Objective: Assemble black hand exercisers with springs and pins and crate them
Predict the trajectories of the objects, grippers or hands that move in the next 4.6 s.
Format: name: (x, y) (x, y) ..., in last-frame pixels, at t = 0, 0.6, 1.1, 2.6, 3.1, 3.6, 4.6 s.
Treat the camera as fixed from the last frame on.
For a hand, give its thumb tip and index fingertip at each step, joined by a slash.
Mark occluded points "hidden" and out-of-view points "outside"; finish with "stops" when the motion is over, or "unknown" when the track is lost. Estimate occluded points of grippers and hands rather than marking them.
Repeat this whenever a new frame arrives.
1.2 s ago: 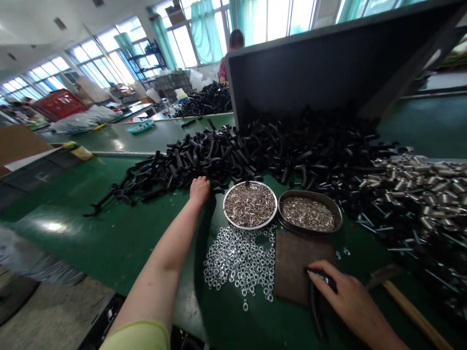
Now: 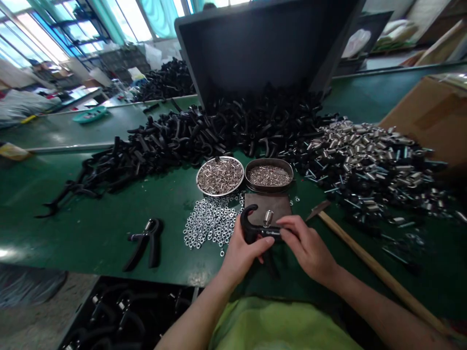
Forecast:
black hooked exerciser handle: (248, 228) (252, 245) (252, 242) (252, 240) (253, 245) (254, 228) (252, 232)
wooden-handled hammer: (361, 253) (361, 253) (361, 253) (361, 253) (361, 253) (342, 233) (307, 242)
left hand: (272, 238)/(252, 210) (277, 260)/(255, 222) (263, 219)/(258, 204) (252, 227)/(253, 229) (256, 228)/(259, 225) (262, 229)/(264, 228) (256, 235)/(255, 225)
right hand: (281, 228)/(276, 226) (262, 238)/(267, 242) (265, 216)/(272, 220) (262, 209)/(256, 206) (259, 215)/(256, 212) (336, 230)/(342, 228) (298, 244)/(285, 230)

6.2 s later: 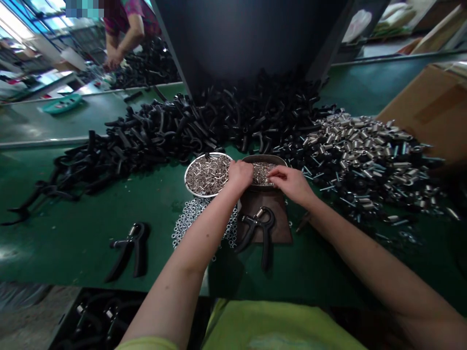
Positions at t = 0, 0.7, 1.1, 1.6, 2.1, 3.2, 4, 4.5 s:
black exerciser handle with spring and adjusting screw: (250, 231) (249, 232) (249, 232) (251, 231) (251, 227) (253, 226) (250, 230) (193, 214)
black hooked exerciser handle: (267, 236) (267, 236) (267, 237) (267, 237) (268, 236) (267, 236) (268, 236) (212, 218)
wooden-handled hammer: (305, 221) (305, 221) (305, 221) (305, 221) (334, 240) (296, 223) (292, 222) (322, 220)
left hand: (251, 175)/(250, 173) (252, 179)/(249, 175) (256, 179)/(253, 180) (263, 223)/(259, 222) (264, 225)/(260, 225) (263, 227)/(258, 217) (250, 237)/(250, 233) (195, 219)/(192, 218)
right hand: (271, 178)/(267, 177) (266, 209)/(265, 209) (265, 208)/(264, 210) (265, 210)/(262, 209) (328, 242)/(334, 235) (296, 223)/(285, 214) (294, 231)/(281, 215) (321, 230)/(317, 214)

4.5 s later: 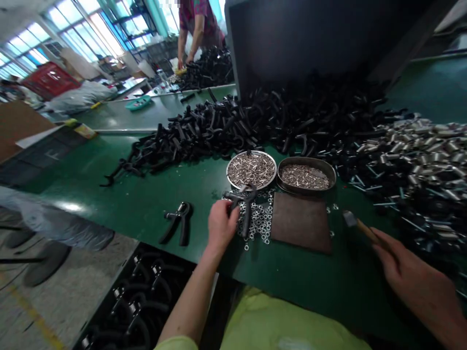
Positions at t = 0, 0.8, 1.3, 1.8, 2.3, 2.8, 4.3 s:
black exerciser handle with spring and adjusting screw: (234, 203) (167, 225) stops
black hooked exerciser handle: (247, 211) (178, 221) stops
wooden-handled hammer: (374, 238) (365, 237) (429, 295) stops
black plastic exerciser handle: hidden hidden (310, 146) (249, 198) (260, 212) (258, 216) (253, 220)
steel coil spring: hidden hidden hidden (397, 194) (331, 234) (332, 248) (329, 255)
left hand: (235, 208)/(233, 206) (298, 151)/(297, 149) (320, 141)/(314, 140) (262, 200)/(260, 198) (255, 213)/(260, 213) (252, 217)/(257, 217) (251, 219)/(255, 221)
right hand: (374, 248)/(369, 230) (375, 230)/(364, 226) (416, 181)/(418, 180) (391, 194)/(391, 185) (325, 234)/(324, 230) (325, 247)/(324, 244) (324, 252)/(323, 249)

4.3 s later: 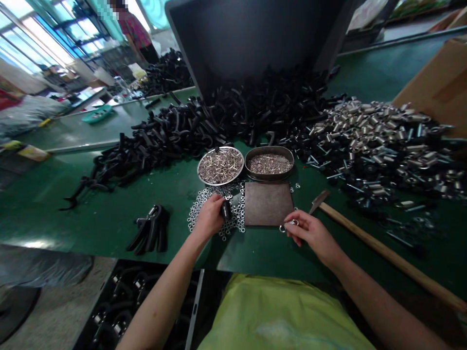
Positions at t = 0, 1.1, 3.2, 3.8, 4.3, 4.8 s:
black plastic exerciser handle: (226, 210) (244, 239) hidden hidden (275, 212) (275, 213)
steel coil spring: (289, 226) (274, 228) hidden hidden (282, 199) (282, 197)
left hand: (224, 210)/(228, 211) (266, 239)/(266, 236) unknown
right hand: (283, 224)/(285, 222) (270, 229)/(269, 226) outside outside outside outside

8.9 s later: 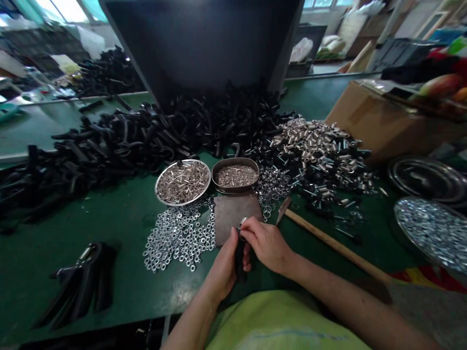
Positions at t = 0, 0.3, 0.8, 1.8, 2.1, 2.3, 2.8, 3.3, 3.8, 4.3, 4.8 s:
black plastic exerciser handle: (239, 251) (243, 240) (235, 246) (226, 248) (222, 247) (223, 249) (218, 238) (215, 236) (216, 233) (226, 227) (236, 229)
steel coil spring: (243, 223) (249, 222) (235, 217) (219, 221) (216, 218) (216, 219) (209, 219) (206, 217) (208, 214) (230, 212) (238, 213)
adjusting screw with black knob: hidden hidden (300, 182) (239, 232) (225, 236) (227, 235) (227, 231) (229, 230) (230, 227) (236, 225) hidden
left hand: (235, 226)/(249, 246) (254, 235)/(252, 240) (226, 219)/(240, 234) (221, 226)/(225, 234) (218, 225)/(223, 233) (217, 225)/(222, 233) (216, 225)/(221, 227) (211, 224)/(216, 222) (215, 222)/(220, 220) (243, 232)/(223, 219) (246, 241)/(231, 221)
right hand: (242, 231)/(241, 232) (250, 234)/(245, 232) (297, 185)/(305, 182) (248, 231)/(238, 231) (240, 240)/(223, 244) (230, 237)/(221, 235) (228, 223)/(222, 224) (228, 233)/(224, 224) (225, 232)/(226, 220) (228, 219)/(233, 230) (198, 181)/(198, 186)

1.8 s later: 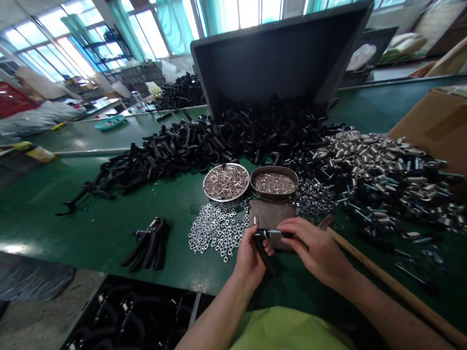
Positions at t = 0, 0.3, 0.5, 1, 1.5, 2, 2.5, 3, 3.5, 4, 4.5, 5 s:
black plastic exerciser handle: (261, 249) (257, 246) (258, 248) (255, 237) (252, 234) (254, 232) (261, 230) (270, 234) (268, 234) (267, 236) (271, 237) (271, 237)
steel coil spring: (256, 222) (254, 218) (254, 219) (249, 217) (247, 215) (248, 213) (266, 217) (273, 220) stops
adjusting screw with black knob: (279, 234) (265, 234) (266, 234) (263, 232) (266, 232) (267, 230) (271, 230) hidden hidden hidden hidden hidden
left hand: (258, 227)/(261, 235) (255, 225)/(259, 233) (255, 225)/(258, 234) (255, 224)/(258, 227) (251, 222)/(254, 222) (255, 222)/(258, 221) (278, 239)/(259, 221) (278, 249)/(266, 226) (275, 247)/(266, 225) (275, 246)/(266, 227) (276, 246)/(271, 222) (275, 247)/(272, 220)
right hand: (288, 235)/(277, 234) (280, 242)/(264, 241) (270, 237)/(261, 234) (266, 226)/(259, 225) (266, 234)/(261, 226) (262, 233)/(263, 223) (265, 223)/(267, 234) (238, 183)/(238, 188) (265, 207)/(262, 210) (268, 225)/(264, 225) (272, 196)/(269, 197) (262, 185)/(262, 185)

